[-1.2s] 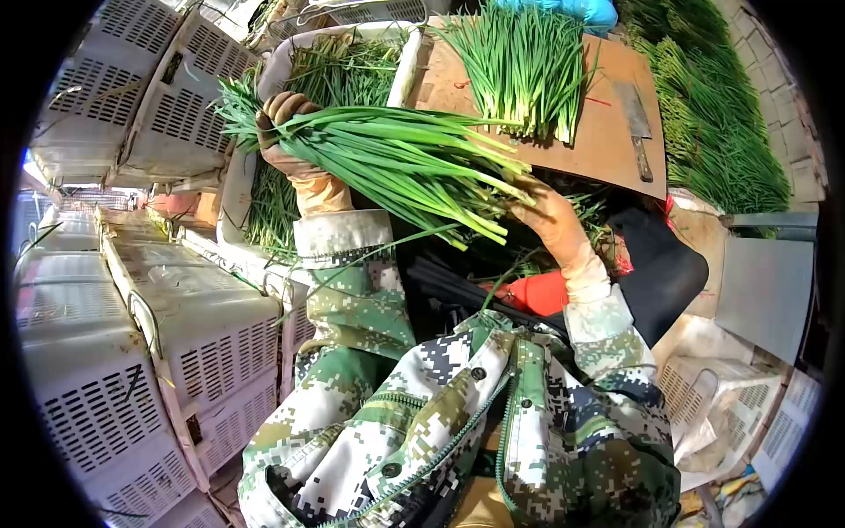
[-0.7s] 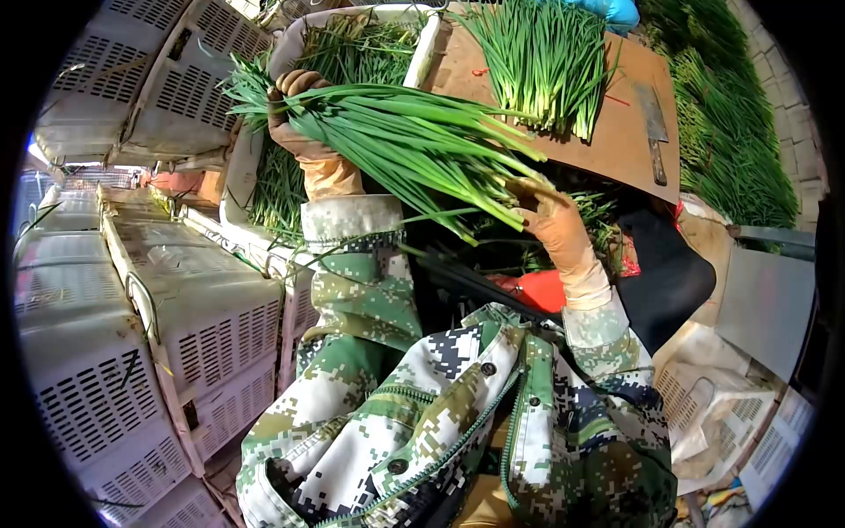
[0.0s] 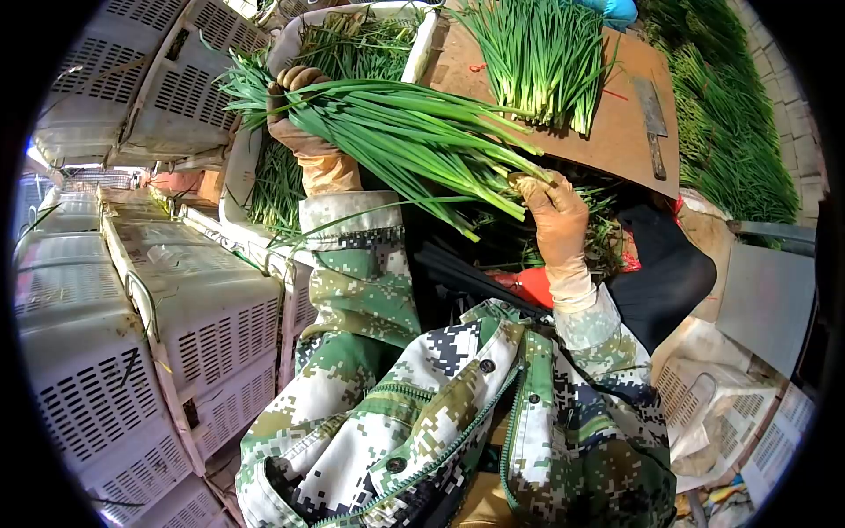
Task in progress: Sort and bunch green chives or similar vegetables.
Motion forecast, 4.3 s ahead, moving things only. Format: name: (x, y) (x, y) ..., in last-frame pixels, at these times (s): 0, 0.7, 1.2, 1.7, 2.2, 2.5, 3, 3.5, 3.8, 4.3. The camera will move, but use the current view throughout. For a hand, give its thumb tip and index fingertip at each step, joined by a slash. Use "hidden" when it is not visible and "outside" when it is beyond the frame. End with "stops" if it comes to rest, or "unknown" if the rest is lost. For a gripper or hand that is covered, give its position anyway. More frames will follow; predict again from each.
bunch of green chives: (400, 132) (397, 133) (393, 133) (394, 136) (390, 139) (387, 141) (384, 138) (385, 131) stops
left hand: (266, 86)/(273, 82) (264, 88)/(270, 83) (260, 89)/(269, 88) (257, 89)/(266, 91) (251, 94)/(261, 97) (253, 94)/(264, 98) (260, 87)/(267, 89) (264, 86)/(272, 82) (265, 86)/(272, 83) (271, 81)/(280, 76)
right hand: (526, 181)/(522, 175) (569, 178)/(543, 163) (537, 180)/(522, 173) (525, 185)/(531, 151) (534, 182)/(532, 153) (535, 175)/(533, 162) (575, 173)/(566, 181) (519, 183)/(525, 168) (532, 180)/(543, 175) (496, 170)/(499, 164)

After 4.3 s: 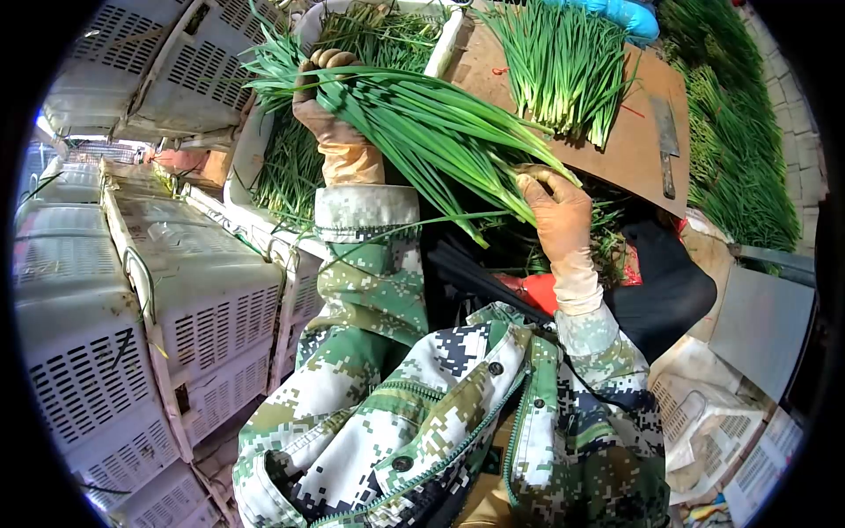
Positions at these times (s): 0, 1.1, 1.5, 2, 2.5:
bunch of green chives: (412, 123) (410, 116) (411, 105) (340, 76) (310, 81)
single green chive stalk: hidden hidden (490, 138) (553, 147) (569, 174)
left hand: (298, 63)/(308, 59) (316, 35)/(326, 36) (326, 24)/(335, 25) (238, 44)/(250, 32) (215, 47)/(223, 42)
right hand: (519, 177)/(521, 171) (560, 204)/(544, 206) (561, 203)/(546, 197) (632, 220)/(616, 226) (639, 212)/(633, 213)

